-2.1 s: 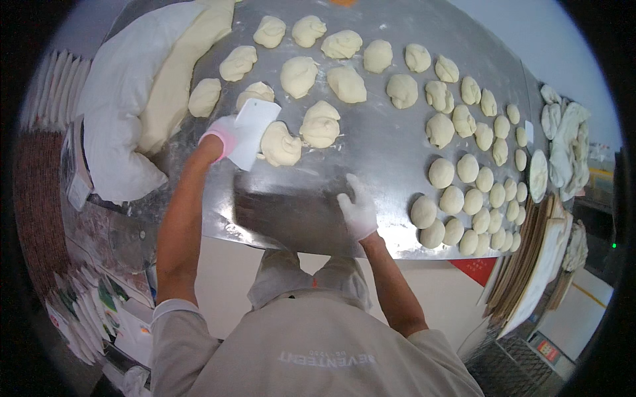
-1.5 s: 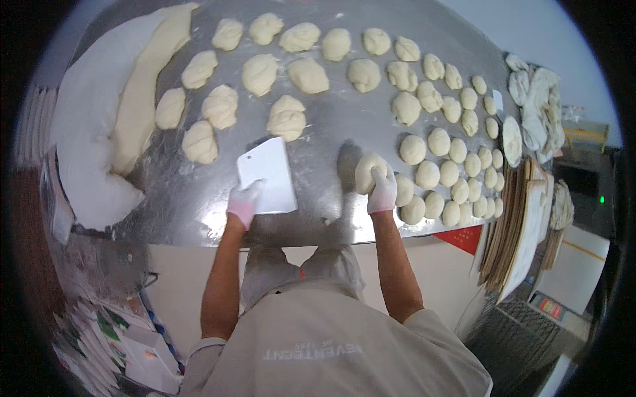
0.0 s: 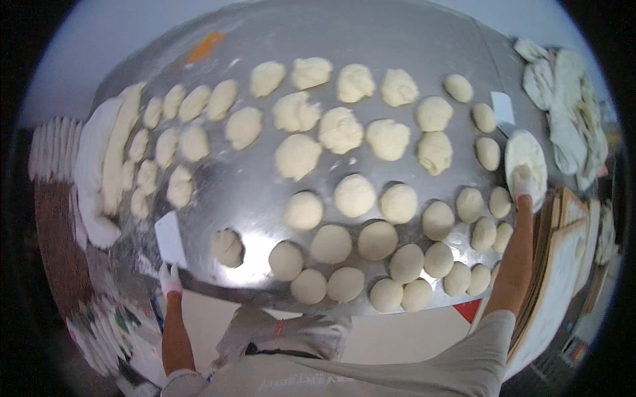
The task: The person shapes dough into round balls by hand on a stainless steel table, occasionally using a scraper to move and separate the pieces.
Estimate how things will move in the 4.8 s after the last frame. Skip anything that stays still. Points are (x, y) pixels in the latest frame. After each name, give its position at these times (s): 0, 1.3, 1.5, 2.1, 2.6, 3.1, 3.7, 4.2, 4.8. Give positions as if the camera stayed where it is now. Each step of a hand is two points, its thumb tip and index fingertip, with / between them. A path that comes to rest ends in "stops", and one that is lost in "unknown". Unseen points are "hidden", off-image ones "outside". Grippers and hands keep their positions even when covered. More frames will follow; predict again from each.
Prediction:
piece of pale dough: (228, 247) (234, 243) (230, 243) (212, 234) (223, 247) (227, 248) (235, 256) (228, 253) (234, 256)
left hand: (164, 263)/(153, 260) (194, 233)/(200, 230) (194, 239)/(197, 229) (187, 232)/(188, 222) (197, 248)/(200, 241) (209, 243)/(209, 237) (219, 256)/(218, 246) (212, 252)/(213, 241) (219, 248)/(220, 238)
right hand: (500, 170)/(503, 170) (206, 253)/(207, 240) (205, 245)/(208, 230) (192, 233)/(196, 209) (196, 252)/(196, 227) (202, 248)/(196, 227) (218, 254)/(213, 234) (215, 247)/(209, 228) (216, 253)/(215, 230)

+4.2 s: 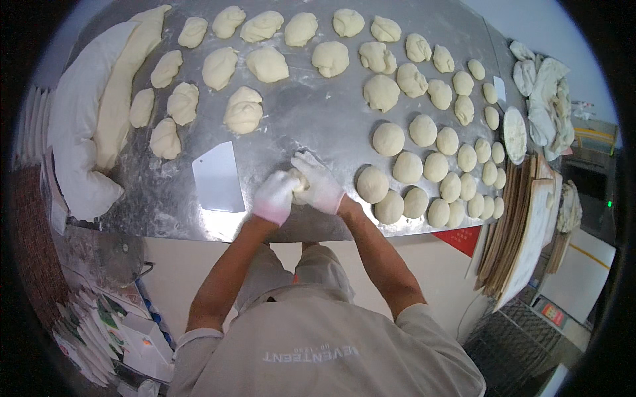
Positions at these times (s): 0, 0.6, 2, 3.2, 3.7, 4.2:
white plastic dough scraper: (218, 178) (218, 178) (291, 172) (215, 165) (197, 178) (197, 178)
piece of pale dough: (299, 186) (309, 188) (309, 176) (361, 128) stops
piece of pale dough: (243, 110) (243, 110) (243, 110) (324, 154) (270, 206) (258, 197)
left hand: (282, 186)/(281, 174) (291, 181)/(288, 171) (268, 182)/(266, 179) (194, 167)/(187, 161) (257, 200)/(251, 175) (245, 194)/(239, 177)
right hand: (284, 180)/(279, 159) (289, 187)/(286, 161) (304, 176)/(314, 152) (311, 139)/(310, 127) (256, 211)/(257, 183) (242, 204)/(238, 178)

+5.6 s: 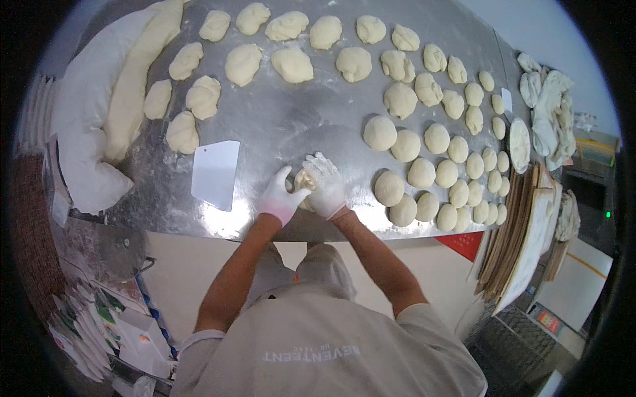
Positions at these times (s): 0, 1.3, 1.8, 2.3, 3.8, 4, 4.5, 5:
white plastic dough scraper: (215, 175) (215, 175) (215, 175) (233, 178) (168, 152) (237, 173) (176, 175) (170, 177)
piece of pale dough: (304, 185) (323, 197) (332, 205) (348, 112) stops
piece of pale dough: (182, 133) (182, 133) (182, 133) (182, 133) (186, 135) (248, 142) (353, 159) (274, 182)
left hand: (288, 184)/(283, 176) (312, 199)/(306, 189) (308, 197)/(307, 192) (224, 186)/(198, 173) (148, 164)/(149, 160) (209, 173)/(208, 171) (172, 164)/(159, 153) (260, 190)/(253, 172)
right hand: (287, 186)/(287, 161) (304, 201)/(302, 177) (316, 204)/(310, 188) (254, 224)/(251, 198) (272, 145)/(285, 118) (236, 156)/(252, 125) (334, 156)/(337, 148) (264, 190)/(268, 163)

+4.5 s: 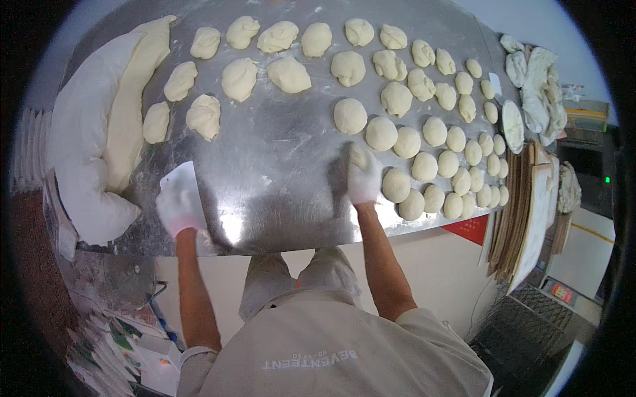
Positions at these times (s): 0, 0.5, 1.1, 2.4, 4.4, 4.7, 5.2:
white plastic dough scraper: (184, 196) (178, 197) (178, 197) (178, 197) (178, 197) (178, 197) (242, 199)
piece of pale dough: (358, 159) (284, 190) (287, 192) (301, 190) (344, 197) (347, 205) (325, 192)
left hand: (179, 185)/(164, 176) (270, 201)/(261, 184) (267, 193)/(269, 182) (284, 194)/(282, 183) (325, 200)/(327, 193) (245, 191)/(233, 182) (228, 204)/(200, 201)
right hand: (338, 158)/(340, 150) (275, 200)/(275, 173) (280, 196)/(280, 175) (287, 199)/(284, 171) (328, 199)/(322, 180) (333, 210)/(325, 200) (252, 234)/(249, 205)

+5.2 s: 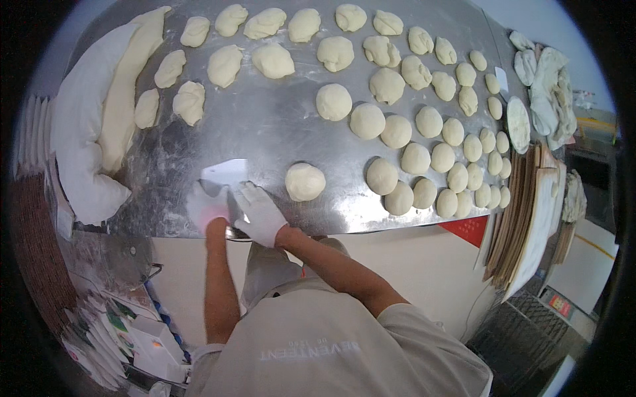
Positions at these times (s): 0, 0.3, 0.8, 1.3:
white plastic dough scraper: (225, 185) (245, 208) (257, 186) (160, 142)
left hand: (209, 188)/(182, 184) (222, 206)/(217, 201) (254, 189)/(255, 184) (137, 145)/(138, 144)
right hand: (228, 220)/(228, 190) (261, 196)/(253, 175) (305, 179)/(316, 155) (306, 157)/(309, 140)

